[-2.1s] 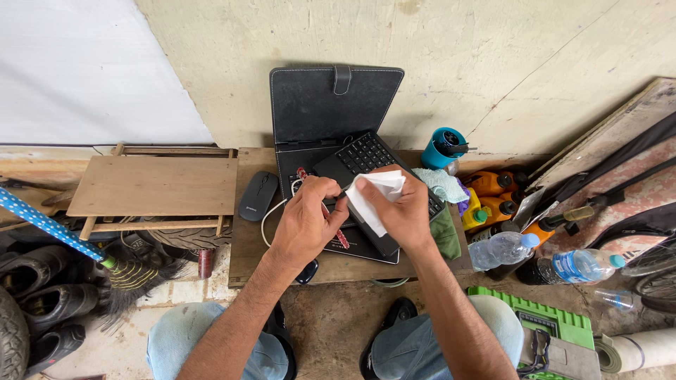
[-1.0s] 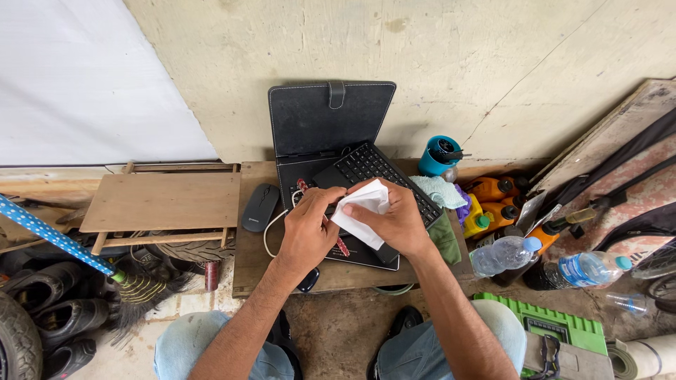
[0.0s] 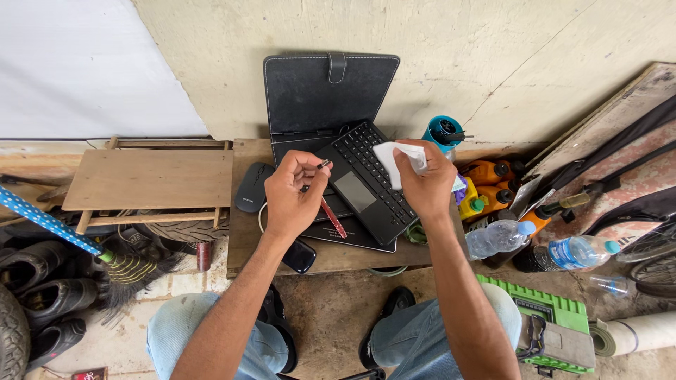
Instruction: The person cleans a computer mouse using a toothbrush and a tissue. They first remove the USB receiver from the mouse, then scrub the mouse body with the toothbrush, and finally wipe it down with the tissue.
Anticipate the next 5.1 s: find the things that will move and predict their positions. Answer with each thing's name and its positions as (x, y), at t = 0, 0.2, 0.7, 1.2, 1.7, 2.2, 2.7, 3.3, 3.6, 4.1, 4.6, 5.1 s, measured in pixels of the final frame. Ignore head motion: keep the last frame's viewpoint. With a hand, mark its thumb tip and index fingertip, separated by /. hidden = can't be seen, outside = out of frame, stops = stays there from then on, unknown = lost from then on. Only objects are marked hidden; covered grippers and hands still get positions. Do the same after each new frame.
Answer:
black wireless mouse: (252, 187) (252, 187) (252, 187) (252, 187) (252, 187) (252, 187) (252, 187) (299, 178) (298, 170) (347, 164) (350, 150) (343, 153)
white tissue: (397, 161) (370, 173) (355, 196) (360, 184) stops
small USB receiver: (323, 164) (315, 168) (313, 171) (329, 177) (285, 186) (246, 170) (270, 148) (245, 143) stops
left hand: (325, 168)/(321, 165) (321, 168)/(316, 166) (321, 171)/(317, 168) (338, 180)/(334, 168) (310, 193)/(311, 177) (274, 176)/(266, 161) (281, 159)/(279, 143) (311, 184)/(295, 168) (304, 187)/(287, 152) (335, 159)/(343, 156) (325, 144)/(352, 147) (337, 153)/(332, 149)
right hand: (398, 153)/(402, 147) (370, 172)/(370, 161) (338, 207)/(348, 184) (344, 177)/(341, 173) (321, 177)/(315, 180) (284, 167)/(283, 165) (307, 163)/(306, 162) (332, 158)/(331, 156) (346, 160)/(344, 157) (364, 152)/(352, 136) (370, 156)/(366, 139) (364, 164)/(357, 145)

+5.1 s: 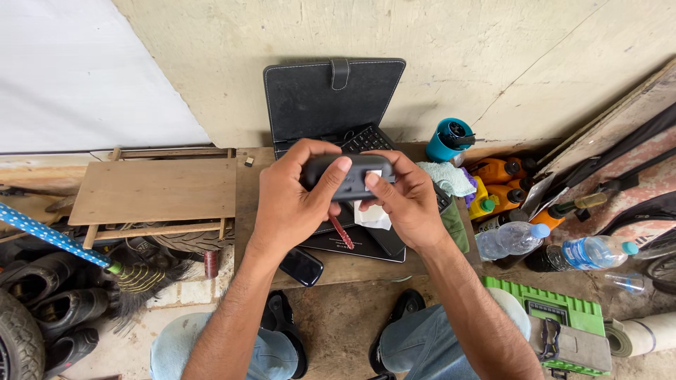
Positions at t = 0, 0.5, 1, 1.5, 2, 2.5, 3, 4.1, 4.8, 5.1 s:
black wireless mouse: (350, 176) (324, 163) (339, 156) (349, 158) (360, 153) (373, 153) (360, 158) (293, 155) (214, 158) (228, 165)
red toothbrush: (339, 229) (339, 229) (339, 229) (339, 229) (339, 229) (339, 229) (339, 229) (320, 207) (327, 183) (363, 139)
left hand: (343, 167)/(338, 162) (340, 171)/(332, 132) (348, 178)/(342, 163) (339, 169)/(338, 155) (352, 171)/(354, 157) (352, 168)/(350, 156) (348, 164)/(348, 157) (298, 139)/(289, 132) (301, 150)/(295, 127) (297, 142)/(294, 123)
right hand: (371, 175)/(363, 155) (353, 185)/(358, 162) (352, 183)/(365, 160) (349, 186)/(367, 163) (360, 179)/(374, 143) (356, 182)/(374, 144) (355, 184)/(371, 147) (326, 214)/(328, 195) (346, 188)/(343, 176) (380, 156)/(369, 147)

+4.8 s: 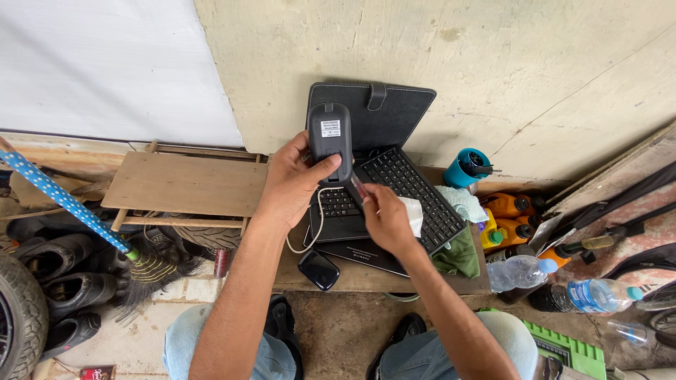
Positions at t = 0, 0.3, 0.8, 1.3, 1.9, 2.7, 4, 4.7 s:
black wireless mouse: (330, 142) (331, 148) (348, 161) (350, 164) (345, 159) (345, 175) (337, 186) (335, 184)
red toothbrush: (360, 190) (402, 152) (360, 193) (365, 191) (358, 208) (381, 215) (362, 212) (368, 216)
left hand: (338, 158)/(333, 138) (335, 151)/(333, 134) (302, 135)/(354, 138) (303, 138)/(357, 143) (305, 135)/(349, 140) (332, 146)/(358, 147) (321, 152)/(361, 163) (322, 152)/(353, 168)
right hand: (367, 200)/(365, 189) (405, 173)/(395, 164) (372, 202)/(368, 200) (376, 199)/(371, 194) (366, 214)/(363, 209) (389, 223)/(385, 235) (367, 212)/(378, 225) (375, 219)/(375, 229)

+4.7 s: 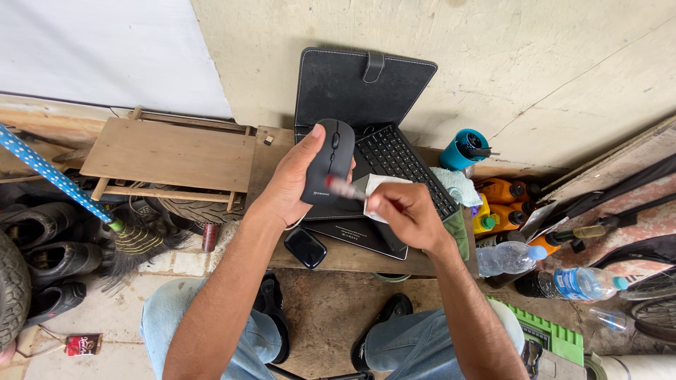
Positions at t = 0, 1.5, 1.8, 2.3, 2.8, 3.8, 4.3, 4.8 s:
black wireless mouse: (328, 161) (358, 172) (359, 171) (364, 161) (351, 148) (341, 163) (343, 156) (348, 169)
red toothbrush: (362, 196) (405, 165) (409, 164) (392, 174) (374, 166) (385, 160) (360, 175) (382, 157)
left hand: (315, 125)/(349, 144) (356, 156)/(360, 151) (363, 168)/(364, 148) (375, 173)/(360, 134) (340, 123)/(365, 119) (336, 134)/(363, 129) (314, 127)/(360, 143) (339, 152)/(361, 148)
right hand: (370, 200)/(370, 210) (366, 188)/(368, 183) (367, 188)/(370, 180) (365, 191)/(378, 175) (383, 181)/(369, 184) (391, 172)/(374, 179) (367, 187)/(356, 193) (395, 165)/(386, 194)

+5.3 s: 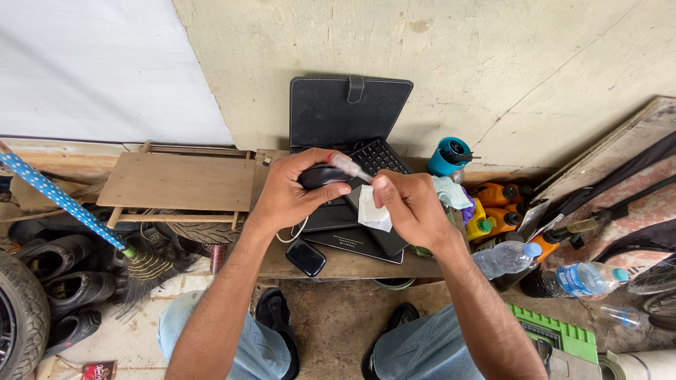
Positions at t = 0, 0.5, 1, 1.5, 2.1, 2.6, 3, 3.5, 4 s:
black wireless mouse: (323, 176) (318, 179) (314, 165) (320, 157) (330, 171) (333, 180) (326, 182) (327, 162) (331, 171)
red toothbrush: (365, 177) (360, 182) (367, 150) (345, 196) (355, 210) (367, 175) (373, 176) (366, 163) (368, 156)
left hand: (349, 191)/(346, 163) (345, 194)/(342, 164) (300, 134)/(318, 148) (307, 125)/(322, 161) (320, 141)/(338, 163) (325, 149)/(340, 161) (319, 162)/(333, 159) (325, 158)/(325, 143) (301, 144)/(334, 138)
right hand: (385, 179)/(386, 209) (378, 184)/(382, 211) (378, 165)/(362, 183) (356, 200)/(357, 217) (368, 214)/(368, 230) (377, 182)/(373, 202) (381, 186)/(377, 201) (377, 186)/(368, 168) (384, 174)/(378, 163)

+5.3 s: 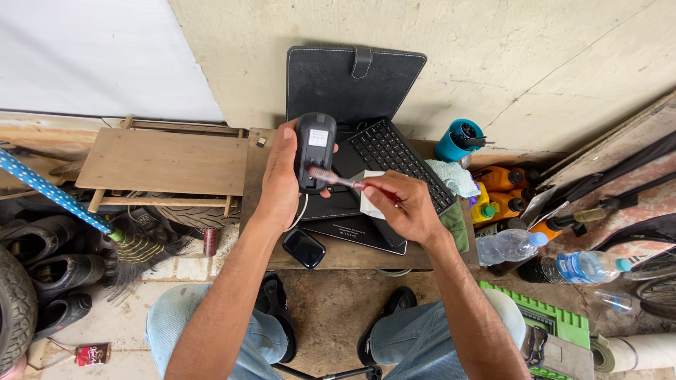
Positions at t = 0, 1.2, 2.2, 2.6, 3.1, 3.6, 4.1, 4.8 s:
black wireless mouse: (315, 153) (330, 150) (330, 157) (332, 156) (333, 157) (354, 183) (351, 164) (333, 176)
red toothbrush: (352, 185) (355, 182) (358, 171) (350, 178) (359, 174) (388, 163) stops
left hand: (286, 131)/(313, 120) (309, 165)/(307, 139) (301, 159)/(311, 145) (301, 165)/(310, 144) (304, 167)/(312, 147) (356, 194)/(346, 168) (340, 173)/(339, 154) (309, 152)/(340, 145)
right hand: (367, 189)/(362, 181) (366, 194)/(358, 185) (370, 186)/(367, 176) (363, 193)/(359, 181) (366, 185)/(362, 174) (369, 193)/(375, 162) (375, 184)/(367, 191) (395, 178)/(376, 179)

